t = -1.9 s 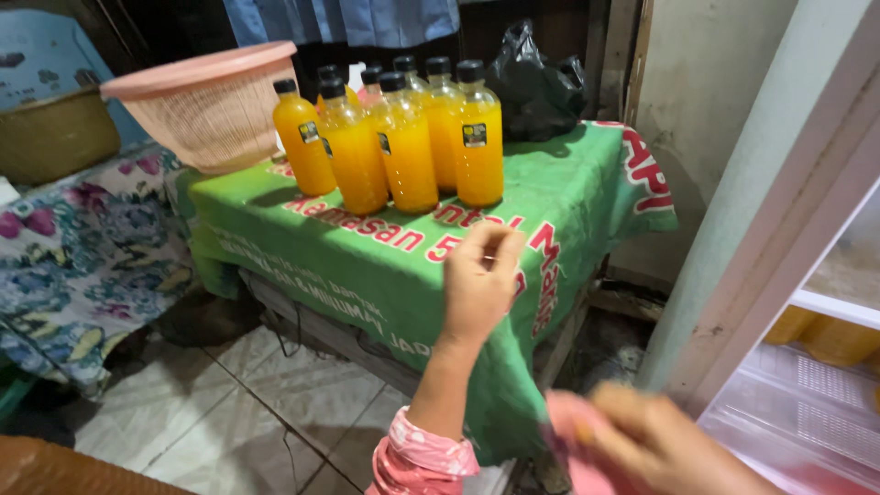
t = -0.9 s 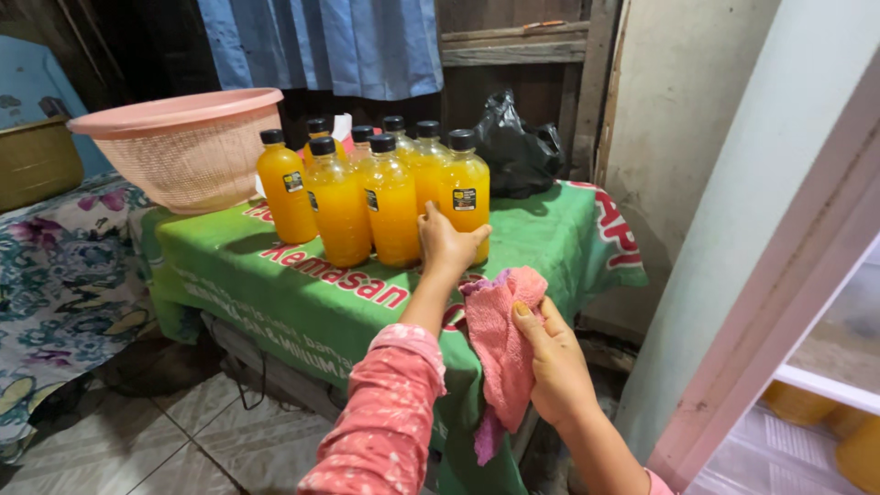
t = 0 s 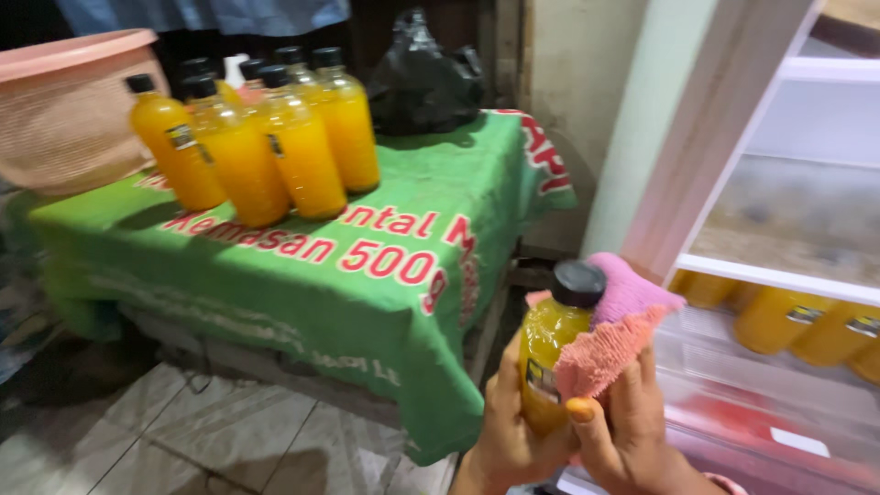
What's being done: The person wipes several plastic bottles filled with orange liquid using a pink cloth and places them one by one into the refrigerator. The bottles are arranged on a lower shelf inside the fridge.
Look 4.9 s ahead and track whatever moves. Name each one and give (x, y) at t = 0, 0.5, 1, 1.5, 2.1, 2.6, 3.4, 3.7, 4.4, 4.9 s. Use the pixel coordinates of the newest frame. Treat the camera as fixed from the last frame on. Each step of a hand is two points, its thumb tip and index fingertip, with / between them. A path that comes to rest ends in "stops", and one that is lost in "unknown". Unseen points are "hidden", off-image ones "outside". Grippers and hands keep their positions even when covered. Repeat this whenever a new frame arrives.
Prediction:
pink cloth: (612, 330) (645, 374) (618, 373) (623, 376) outside (681, 399) (735, 364) (733, 334) (771, 418) (698, 401)
orange juice bottle with black cap: (554, 351) (638, 460) (642, 431) (617, 409) (624, 417) (626, 408) (681, 361) (692, 324) stops
left hand: (593, 417)/(541, 315) outside/(624, 387) (697, 475)/(640, 356) (661, 454)/(585, 366) (667, 464)/(591, 364) (655, 452)/(594, 356) (644, 408)/(623, 375) (632, 399)/(616, 375) (628, 398)/(619, 384) (628, 394)/(618, 387)
right hand: (581, 407)/(600, 337) (650, 397)/(606, 338) (692, 360)/(619, 350) (657, 403)/(602, 365) (592, 406)/(565, 412) (697, 411)/(651, 363) (695, 323)/(737, 325) (702, 278)/(739, 294) (757, 345)/(760, 382) (677, 351)/(705, 321)

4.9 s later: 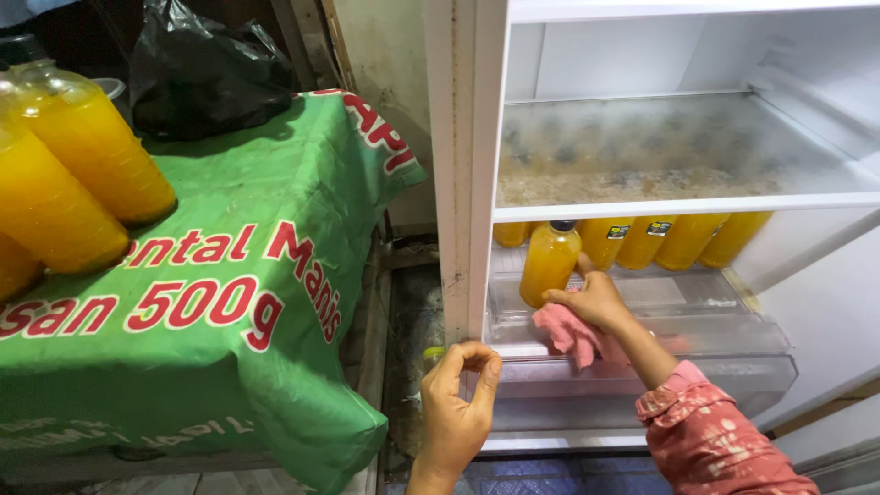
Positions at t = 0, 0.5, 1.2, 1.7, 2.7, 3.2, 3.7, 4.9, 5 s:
pink cloth: (571, 333) (568, 321) (559, 314) (572, 338) (296, 366) (195, 265) (191, 267) (477, 320) (476, 318)
orange juice bottle with black cap: (550, 264) (566, 246) (563, 244) (558, 253) stops
orange juice bottle with black cap: (48, 195) (48, 195) (48, 195) (48, 195) (48, 195) (37, 157) (61, 141) (454, 394) (483, 408)
left hand: (499, 361)/(490, 358) (500, 364)/(489, 359) (498, 369)/(491, 365) (506, 374)/(495, 368) (274, 413)/(269, 380) (124, 206)/(20, 199) (141, 174)/(42, 172) (471, 395)/(465, 342) (488, 399)/(490, 344)
right hand: (545, 294)/(562, 260) (548, 271)/(588, 260) (552, 262)/(570, 278) (541, 305)/(539, 304) (322, 336)/(308, 290) (189, 212)/(181, 214) (191, 215)/(180, 213) (477, 396)/(477, 270) (528, 401)/(465, 331)

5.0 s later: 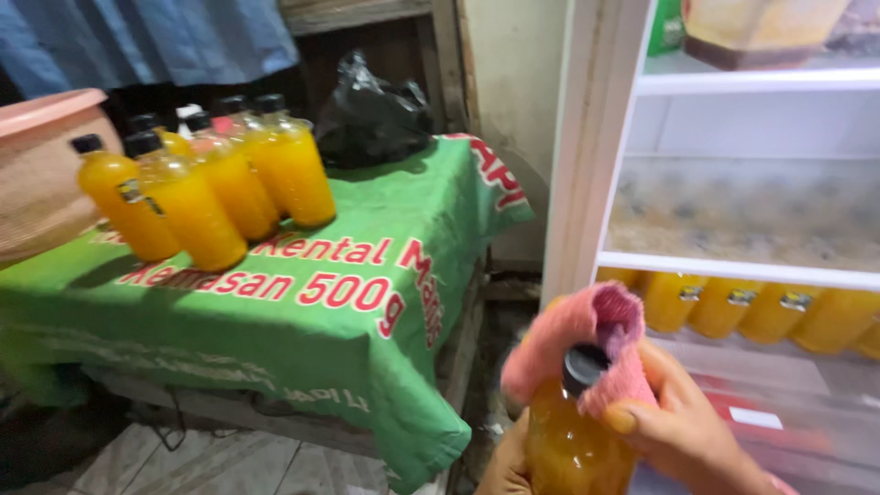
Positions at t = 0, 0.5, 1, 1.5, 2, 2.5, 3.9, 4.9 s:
pink cloth: (584, 344) (656, 346) (576, 358) outside (556, 373) (584, 388) (576, 397) (644, 319)
orange juice bottle with black cap: (577, 433) (592, 414) (523, 407) (507, 391) (491, 393) (584, 475) (560, 429) (635, 367)
left hand: (578, 431)/(581, 382) outside/(553, 376) (567, 449)/(485, 371) (548, 427)/(463, 356) (516, 423)/(463, 362) (535, 487)/(583, 439) (612, 481)/(540, 390) (620, 432)/(588, 387)
right hand: (634, 424)/(568, 357) (623, 386)/(611, 328) (592, 388)/(548, 366) (520, 404)/(496, 408) (560, 406)/(539, 397) (597, 422)/(551, 385) (561, 397)/(541, 389) (635, 338)/(654, 314)

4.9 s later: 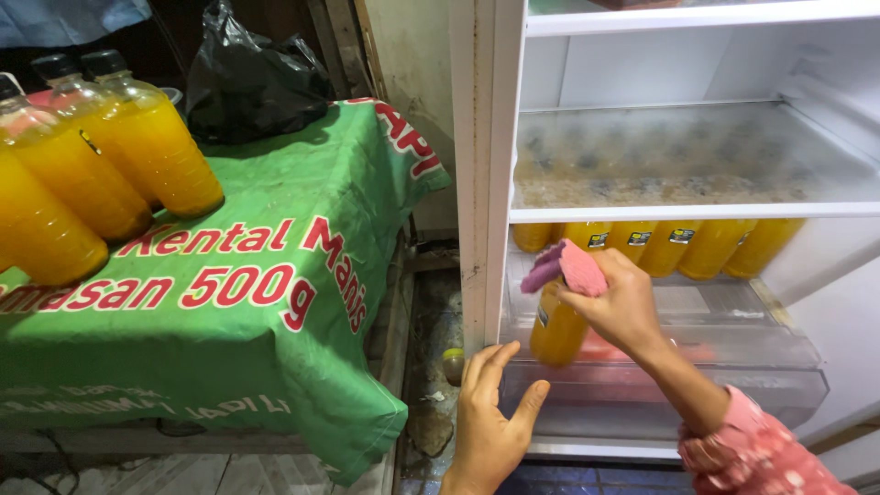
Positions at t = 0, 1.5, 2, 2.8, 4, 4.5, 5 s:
pink cloth: (567, 269) (525, 327) (523, 319) (550, 408) (222, 309) (216, 308) (385, 340)
orange juice bottle with black cap: (560, 319) (548, 258) (544, 252) stops
orange juice bottle with black cap: (34, 227) (34, 227) (34, 227) (34, 227) (33, 181) (58, 202) (172, 296)
left hand: (546, 385)/(516, 346) (555, 397)/(526, 344) (553, 404)/(510, 348) (501, 382)/(491, 365) (138, 204)/(27, 207) (146, 223)/(65, 213) (285, 329)/(225, 301)
right hand: (559, 290)/(575, 263) (539, 324)/(539, 299) (540, 312)/(538, 278) (563, 410)/(526, 393) (208, 284)/(196, 260) (197, 280)/(189, 254) (390, 316)/(361, 286)

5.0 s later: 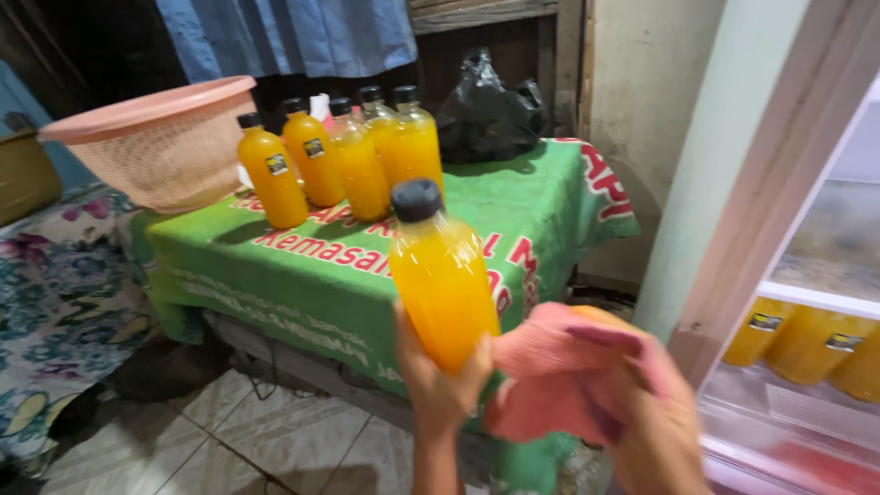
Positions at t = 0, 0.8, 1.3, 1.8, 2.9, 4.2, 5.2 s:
pink cloth: (571, 374) (726, 448) (764, 426) (716, 450) (733, 432) (752, 439) (779, 442)
orange juice bottle with black cap: (443, 285) outside (780, 491) (694, 466) (744, 449) (728, 342) (730, 329)
left hand: (484, 337)/(445, 300) outside/(707, 452) outside/(676, 427) (717, 490)/(627, 408) outside/(643, 418) (732, 375)/(670, 334) (685, 372)/(662, 339)
right hand: (580, 353)/(555, 319) outside/(710, 435) (797, 485)/(763, 410) (752, 428)/(661, 383) (734, 479)/(728, 404) (748, 420)/(763, 381) (694, 413)/(716, 374)

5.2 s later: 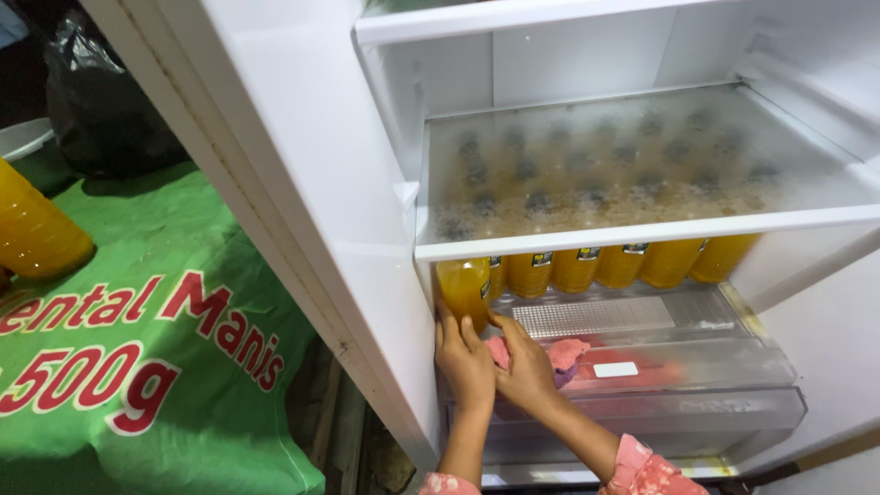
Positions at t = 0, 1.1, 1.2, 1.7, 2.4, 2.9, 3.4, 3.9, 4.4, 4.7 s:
pink cloth: (550, 359) (547, 367) (549, 373) (261, 404) (94, 387) (175, 365) (193, 349) (227, 327) outside outside
orange juice bottle with black cap: (463, 286) (401, 342) stops
orange juice bottle with black cap: (30, 227) (30, 227) (30, 227) (30, 227) (30, 227) (30, 227) (90, 194) (43, 305) outside outside
left hand: (467, 321)/(440, 295) (494, 397)/(475, 355) (481, 437)/(472, 389) outside (7, 324)/(18, 290) (83, 260)/(4, 235) (141, 202)/(46, 197) (95, 326)/(32, 295) outside/(118, 454) outside
right hand: (482, 358)/(494, 312) (501, 380)/(491, 370) (514, 414)/(502, 407) (253, 318)/(243, 316) (131, 341)/(82, 306) (179, 320)/(134, 294) (178, 300)/(167, 285) (241, 246)/(227, 242) outside/(115, 400) outside

